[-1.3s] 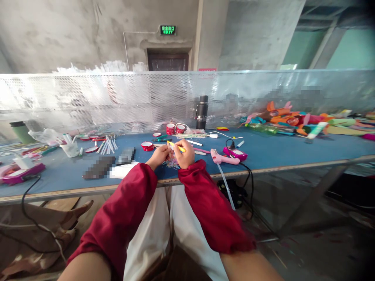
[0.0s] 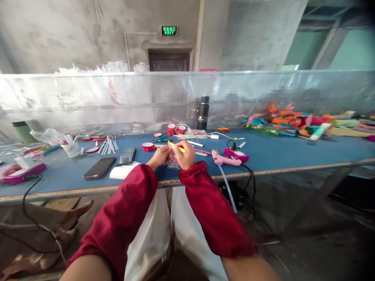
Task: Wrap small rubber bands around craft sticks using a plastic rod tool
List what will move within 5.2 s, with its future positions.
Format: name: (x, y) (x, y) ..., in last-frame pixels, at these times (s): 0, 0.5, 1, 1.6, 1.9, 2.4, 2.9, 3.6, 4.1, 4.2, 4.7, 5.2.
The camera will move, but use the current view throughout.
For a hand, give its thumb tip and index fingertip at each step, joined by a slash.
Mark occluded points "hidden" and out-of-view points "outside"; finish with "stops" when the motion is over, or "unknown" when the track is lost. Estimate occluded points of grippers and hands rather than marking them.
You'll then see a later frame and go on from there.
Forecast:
yellow marker pen: (178, 148) (179, 148) (178, 148) (178, 148) (178, 148) (179, 147) (185, 147) (182, 147) (182, 148) (182, 148) (183, 148) (186, 150)

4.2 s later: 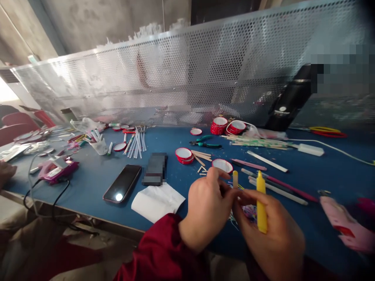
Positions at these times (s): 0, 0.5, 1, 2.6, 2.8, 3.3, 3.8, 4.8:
yellow marker pen: (261, 203) (267, 205) (272, 207) (283, 218) (274, 222) (280, 230) (267, 224) (272, 226)
wooden craft stick with yellow tip: (236, 183) (239, 184) (243, 185) (215, 186) (219, 187) (224, 193) stops
left hand: (236, 191)/(228, 179) (241, 191)/(229, 189) (230, 199)/(220, 192) (227, 191)/(220, 200) (231, 194)/(222, 202) (238, 202)/(235, 206) (240, 205)/(237, 209) (234, 205)/(235, 209)
right hand: (235, 199)/(241, 190) (239, 200)/(245, 190) (242, 197)/(254, 190) (285, 230)/(263, 202) (265, 221)/(264, 200) (262, 215)/(268, 210) (255, 215)/(257, 213) (255, 213)/(258, 212)

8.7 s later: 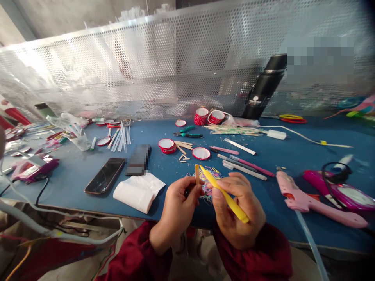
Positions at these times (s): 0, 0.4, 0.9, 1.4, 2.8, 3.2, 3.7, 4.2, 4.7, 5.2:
left hand: (200, 185)/(205, 186) (201, 185)/(206, 187) (201, 187)/(204, 191) stops

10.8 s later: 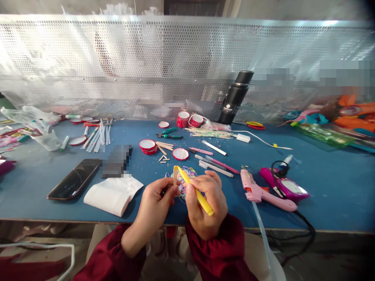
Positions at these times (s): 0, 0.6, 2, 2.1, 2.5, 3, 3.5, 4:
yellow marker pen: (195, 191) (194, 192) (194, 191) (194, 191) (193, 191) (208, 189) (201, 190) (202, 191)
wooden craft stick with yellow tip: (175, 176) (175, 176) (175, 176) (175, 176) (174, 176) (171, 175) (170, 171) (168, 172)
left hand: (178, 185)/(180, 192) (177, 185)/(180, 192) (177, 185)/(179, 193) (177, 185)/(179, 192) (177, 185)/(180, 191) (175, 181)/(176, 188) (175, 179)/(171, 178) (174, 178)/(169, 174)
right hand: (190, 184)/(189, 186) (189, 184)/(189, 187) (189, 184)/(188, 186) (188, 184)/(188, 186) (189, 184)/(188, 186) (197, 188)/(193, 180) (183, 189)/(182, 189) (184, 189)/(184, 196)

